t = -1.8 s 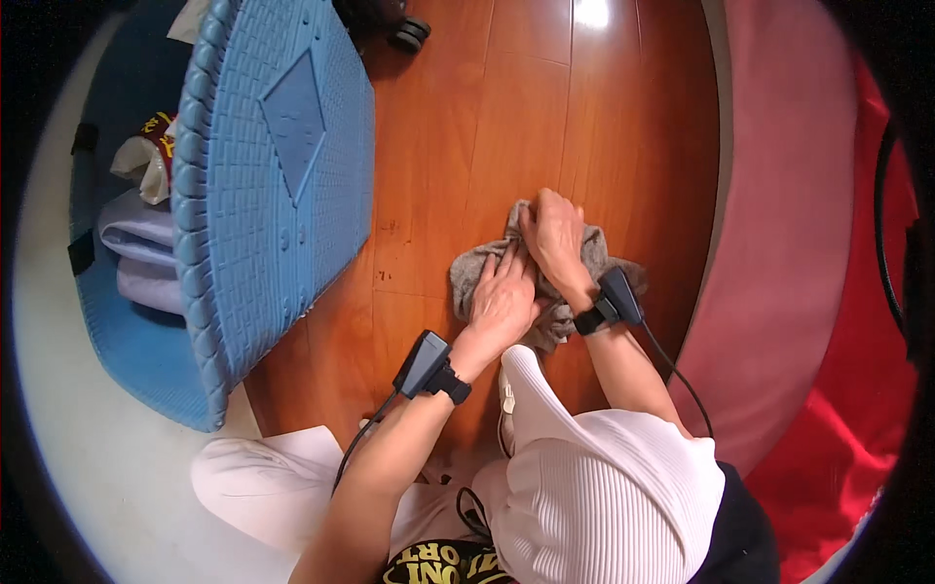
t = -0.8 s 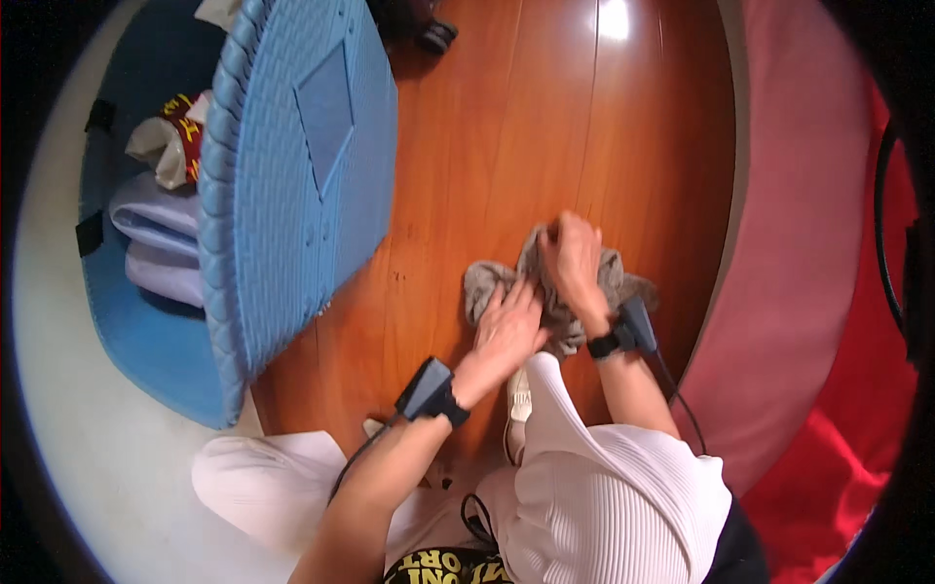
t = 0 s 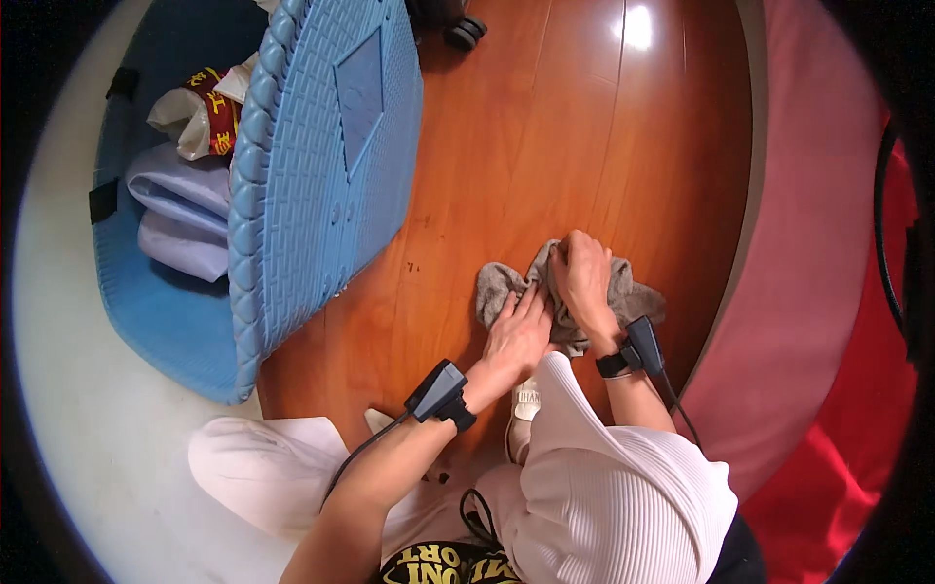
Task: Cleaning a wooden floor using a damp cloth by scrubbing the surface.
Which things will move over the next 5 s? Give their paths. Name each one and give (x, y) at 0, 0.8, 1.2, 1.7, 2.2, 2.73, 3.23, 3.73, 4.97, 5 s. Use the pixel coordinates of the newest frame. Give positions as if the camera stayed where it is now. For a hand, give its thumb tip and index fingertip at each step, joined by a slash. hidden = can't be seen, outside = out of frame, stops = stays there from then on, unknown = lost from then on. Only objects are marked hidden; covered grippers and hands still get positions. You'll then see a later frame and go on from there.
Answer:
grey cleaning cloth: (564, 296) (563, 292) (562, 285) (564, 290) (580, 287) (584, 287) (586, 286) (584, 285) (566, 261) (563, 255)
left hand: (553, 347)/(542, 307) (531, 317)/(535, 283) (533, 317)/(534, 292) (539, 324)/(539, 288) (553, 343)/(560, 290) (549, 335)/(558, 287) (550, 335)/(557, 288) unknown
right hand: (556, 255)/(566, 250) (567, 262)/(563, 232) (566, 249)/(563, 218) (557, 258)/(556, 228) (611, 261)/(614, 229) (618, 255)/(621, 223) (617, 262)/(619, 232) (617, 255)/(619, 226) (572, 218)/(568, 188) (569, 216)/(566, 187)

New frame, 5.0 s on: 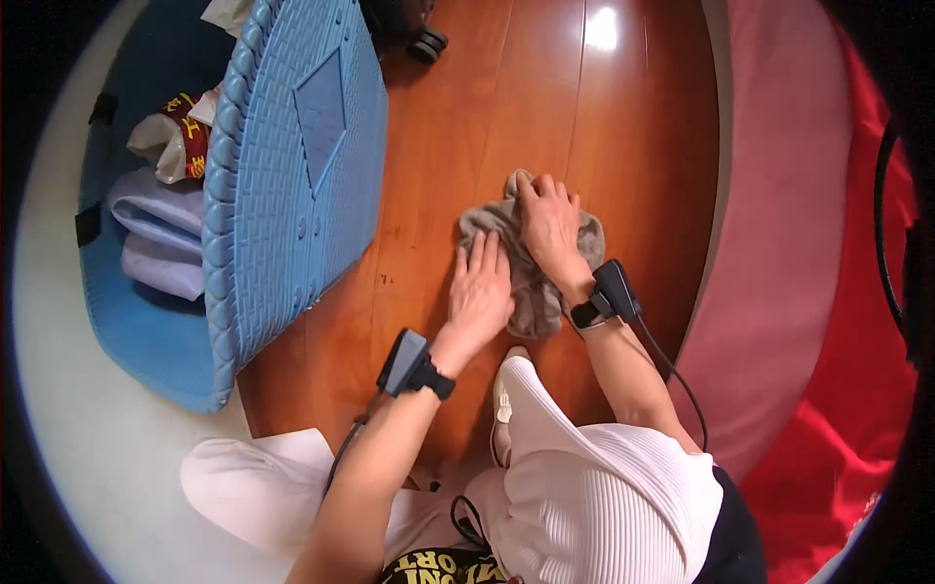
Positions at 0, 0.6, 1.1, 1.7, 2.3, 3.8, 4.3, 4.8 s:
grey cleaning cloth: (529, 253) (508, 255) (515, 253) (518, 257) (525, 251) (492, 235) stops
left hand: (509, 301)/(504, 254) (485, 301)/(477, 255) (485, 294)/(476, 252) (492, 316)/(484, 273) (505, 317)/(496, 273) (465, 292)/(453, 241) (473, 304)/(461, 250) (473, 306)/(462, 253)
right hand: (531, 214)/(526, 186) (499, 217)/(495, 191) (497, 216)/(493, 191) (507, 210)/(504, 184) (517, 196)/(517, 172) (456, 178)/(457, 162) stops

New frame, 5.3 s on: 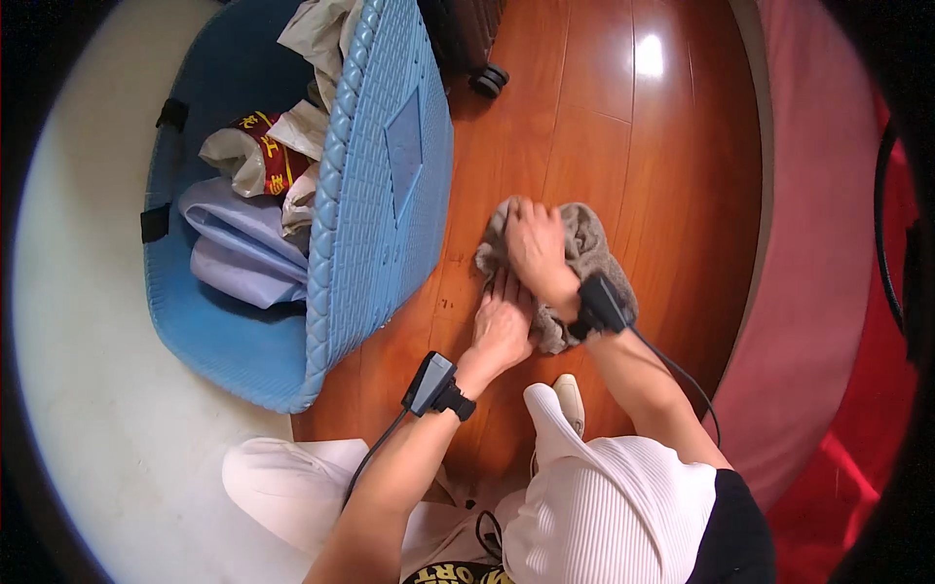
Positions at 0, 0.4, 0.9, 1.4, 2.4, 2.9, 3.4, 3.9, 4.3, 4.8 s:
grey cleaning cloth: (555, 270) (555, 267) (555, 272) (548, 259) (516, 240) (528, 296) (529, 299) (530, 303) (537, 297) (537, 296)
left hand: (531, 331)/(521, 279) (528, 330)/(521, 277) (528, 331)/(518, 277) (532, 326)/(521, 281) (495, 280)/(471, 236) (490, 357)/(471, 314) (489, 351)/(465, 309) (496, 364)/(474, 318) (495, 347)/(483, 296) (495, 339)/(487, 293)
right hand: (518, 217)/(518, 200) (520, 219)/(520, 203) (520, 223)/(521, 207) (545, 193)/(543, 175) (501, 204)/(494, 183) (471, 291)/(466, 274) (464, 288)/(461, 274) (484, 305)/(480, 284) (494, 283)/(490, 259) (494, 273)/(490, 249)

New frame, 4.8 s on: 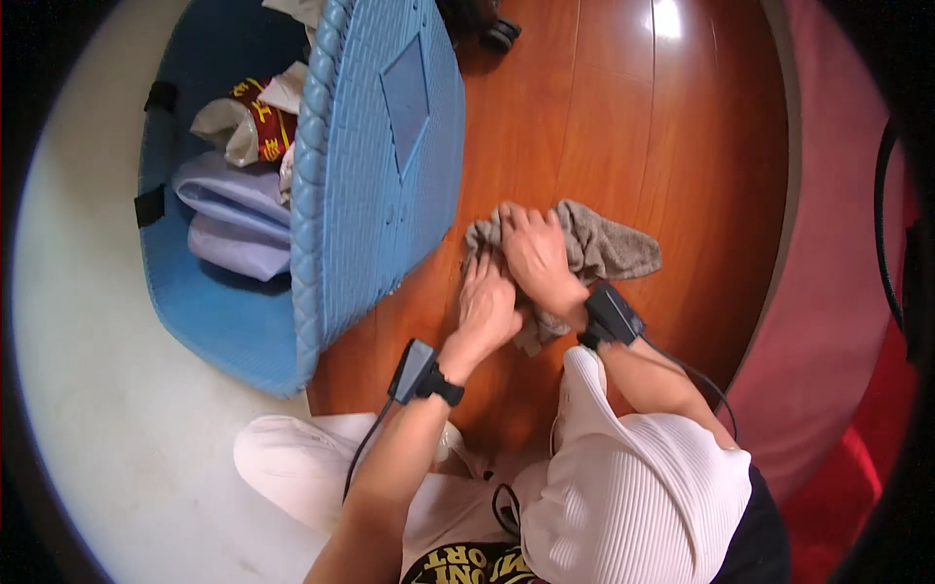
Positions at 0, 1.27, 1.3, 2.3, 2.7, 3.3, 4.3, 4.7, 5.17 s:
grey cleaning cloth: (557, 260) (554, 259) (552, 258) (524, 269) (532, 276) (538, 291) stops
left hand: (513, 304)/(505, 256) (518, 308)/(505, 258) (518, 309)/(504, 259) (506, 307)/(479, 264) (515, 284)/(504, 231) (517, 306)/(515, 249) (517, 283)/(522, 234) (519, 292)/(519, 240) (514, 281)/(519, 227)
right hand: (512, 235)/(508, 210) (510, 220)/(502, 192) (513, 222)/(505, 192) (534, 229)/(542, 211) (520, 262)/(513, 228) (534, 282)/(525, 246) (538, 264)/(533, 235) (536, 270)/(531, 236) (536, 261)/(530, 227)

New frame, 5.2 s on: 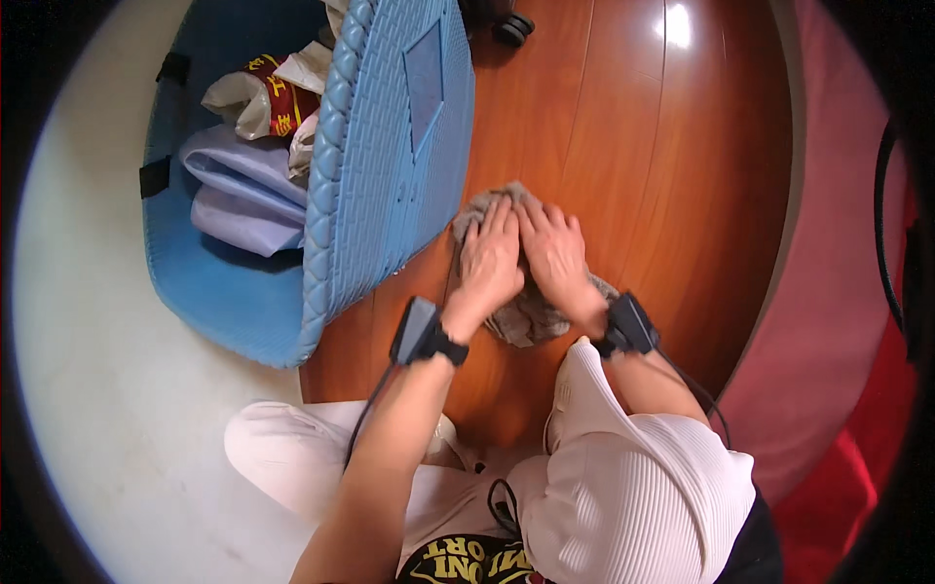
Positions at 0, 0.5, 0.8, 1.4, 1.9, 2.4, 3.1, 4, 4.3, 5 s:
grey cleaning cloth: (524, 267) (513, 257) (507, 285) (491, 284) (497, 298) (493, 308) (495, 292) (579, 124) (544, 132) (739, 214)
left hand: (507, 258)/(511, 205) (505, 245)/(501, 189) (494, 316)/(480, 266) (484, 304)/(463, 250) (476, 325)/(454, 272) (464, 333)/(444, 282) (486, 297)/(474, 238) (491, 271)/(467, 218) (498, 282)/(469, 226) (493, 288)/(467, 228)
right hand: (528, 236)/(521, 204) (522, 217)/(514, 187) (492, 278)/(482, 253) (487, 265)/(477, 242) (476, 286)/(465, 265) (469, 298)/(456, 276) (497, 270)/(484, 238) (597, 114)/(603, 79) (537, 161)/(563, 112) (729, 213)/(749, 211)

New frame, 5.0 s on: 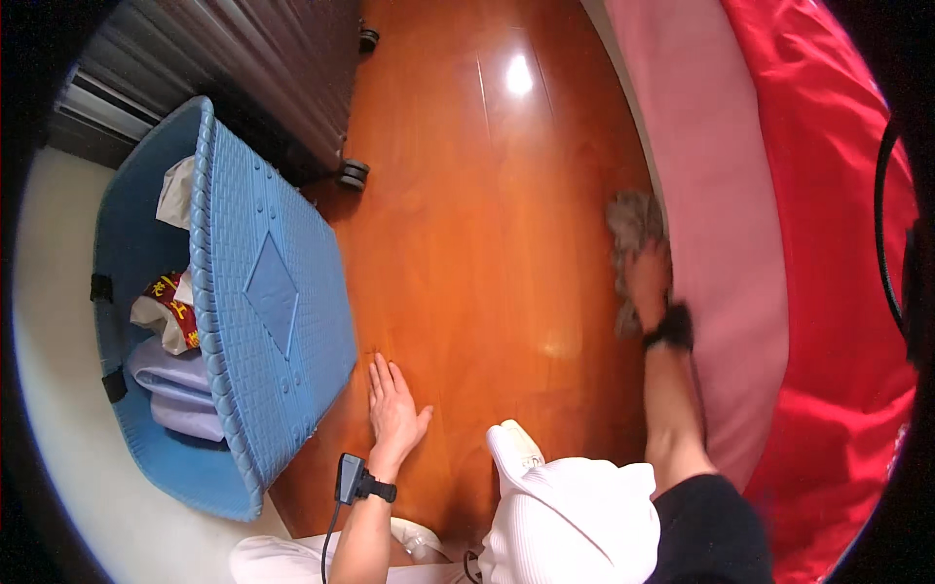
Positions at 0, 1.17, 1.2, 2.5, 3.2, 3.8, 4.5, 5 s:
grey cleaning cloth: (634, 248) (446, 304) (462, 301) (463, 183) (427, 211) (404, 380) (355, 380) (321, 481)
left hand: (427, 410)/(386, 366) (436, 422)/(388, 369) (436, 421)/(388, 368) (418, 409)/(383, 383) (374, 412)/(349, 405) (438, 395)/(409, 366) (307, 364)/(305, 350) (293, 478)/(293, 448)
right hand: (624, 252)/(643, 239) (459, 320)/(437, 299) (479, 310)/(458, 288) (472, 206)/(464, 176) (445, 218)/(428, 192) (453, 393)/(415, 361) (492, 330)/(478, 311) (492, 329)/(479, 316)

